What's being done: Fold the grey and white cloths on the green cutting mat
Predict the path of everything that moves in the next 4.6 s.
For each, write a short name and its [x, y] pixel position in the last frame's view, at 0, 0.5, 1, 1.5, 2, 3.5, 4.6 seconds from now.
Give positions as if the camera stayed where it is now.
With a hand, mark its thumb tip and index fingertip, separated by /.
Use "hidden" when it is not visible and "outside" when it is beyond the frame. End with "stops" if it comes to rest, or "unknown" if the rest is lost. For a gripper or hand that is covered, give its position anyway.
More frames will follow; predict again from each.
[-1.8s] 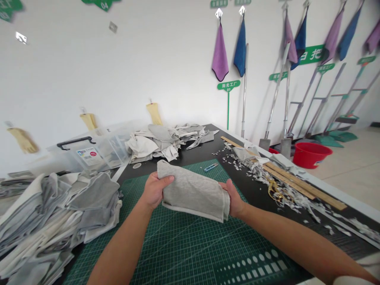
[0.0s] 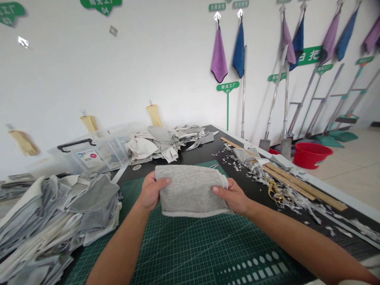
grey cloth with white hem: [191, 190] [187, 182] [189, 189] [186, 190] [187, 188] [190, 186] [186, 193]
left hand: [170, 181]/[170, 174] [164, 181]/[166, 170] [167, 180]/[171, 172] [167, 177]/[170, 170] [163, 189]/[167, 164] [164, 172]/[168, 172] [168, 195]/[177, 181]
right hand: [213, 189]/[207, 190] [213, 182]/[209, 185] [214, 185]/[214, 193] [209, 185]/[203, 178] [214, 186]/[207, 177] [216, 176]/[212, 168] [205, 199]/[207, 179]

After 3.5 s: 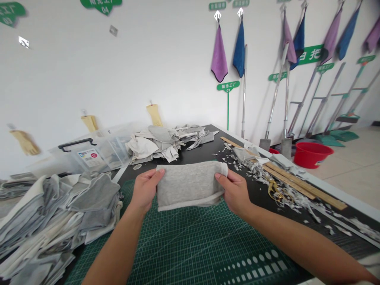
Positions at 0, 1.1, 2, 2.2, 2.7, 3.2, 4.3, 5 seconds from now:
grey cloth with white hem: [190, 185] [187, 192] [191, 198] [199, 200] [203, 200] [196, 197] [201, 213] [210, 230]
left hand: [164, 171]/[168, 171] [168, 194]/[178, 180] [181, 191]/[180, 170] [196, 205]/[196, 177] [202, 203]/[197, 180] [194, 194]/[195, 188] [196, 200]/[202, 196] [202, 213]/[208, 216]
right hand: [216, 175]/[212, 167] [205, 198]/[207, 178] [202, 201]/[208, 180] [206, 191]/[207, 182] [201, 201]/[201, 184] [202, 207]/[208, 180] [204, 204]/[197, 200] [199, 206]/[199, 208]

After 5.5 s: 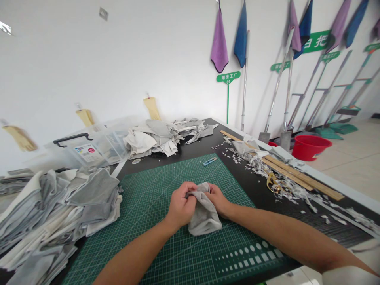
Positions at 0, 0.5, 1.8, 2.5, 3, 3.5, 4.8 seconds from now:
grey cloth with white hem: [204, 212] [200, 217] [198, 185] [197, 184] [171, 173] [126, 197] [112, 194]
left hand: [191, 196]/[198, 191] [194, 195]/[201, 189] [194, 194]/[195, 183] [185, 196]/[187, 185] [162, 175]/[164, 172] [118, 203]/[115, 205] [124, 196]/[124, 191]
right hand: [199, 194]/[200, 194] [201, 195]/[201, 198] [199, 189]/[197, 186] [199, 188]/[197, 183] [197, 189]/[197, 186] stops

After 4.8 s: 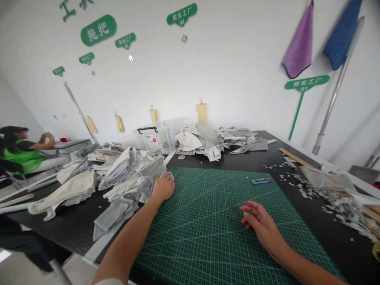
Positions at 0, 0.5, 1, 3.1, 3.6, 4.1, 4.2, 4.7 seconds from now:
grey cloth with white hem: [167, 179] [160, 178] [165, 180] [163, 184] [166, 181] [161, 174] [160, 173] [155, 172]
left hand: [174, 184]/[174, 180] [165, 184]/[166, 180] [173, 189]/[174, 180] unknown
right hand: [245, 211]/[246, 204] [244, 211]/[245, 204] [243, 211]/[243, 204] [241, 211]/[238, 208] stops

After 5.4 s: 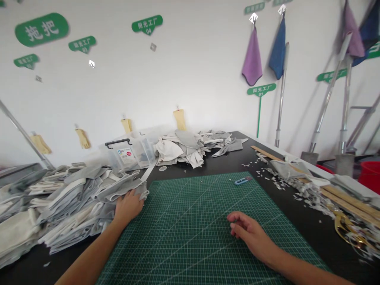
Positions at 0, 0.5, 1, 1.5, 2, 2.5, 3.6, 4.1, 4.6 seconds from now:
white cloth: [195, 158] [195, 158] [195, 158] [195, 157] [197, 156] [198, 154] [201, 158] [201, 164] [202, 160]
left hand: [143, 199]/[141, 198] [181, 194]/[182, 188] [199, 167]/[192, 159] [195, 162]/[193, 159] unknown

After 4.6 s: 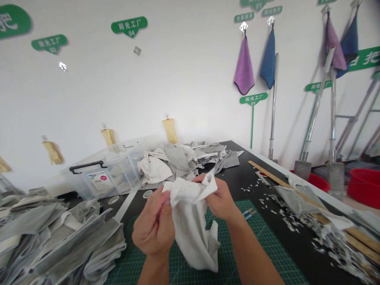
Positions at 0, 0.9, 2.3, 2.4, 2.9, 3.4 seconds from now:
white cloth: [193, 220] [193, 216] [202, 226] [196, 222] [184, 215] [174, 199]
left hand: [167, 203]/[166, 194] [182, 209]/[182, 205] [192, 233]/[189, 229] [177, 222]/[183, 206] [159, 193]/[162, 185] [123, 152]/[124, 146]
right hand: [198, 189]/[193, 184] [209, 189]/[210, 188] [215, 177]/[223, 180] [218, 177]/[226, 180] [221, 179]/[230, 178] [228, 128]/[234, 125]

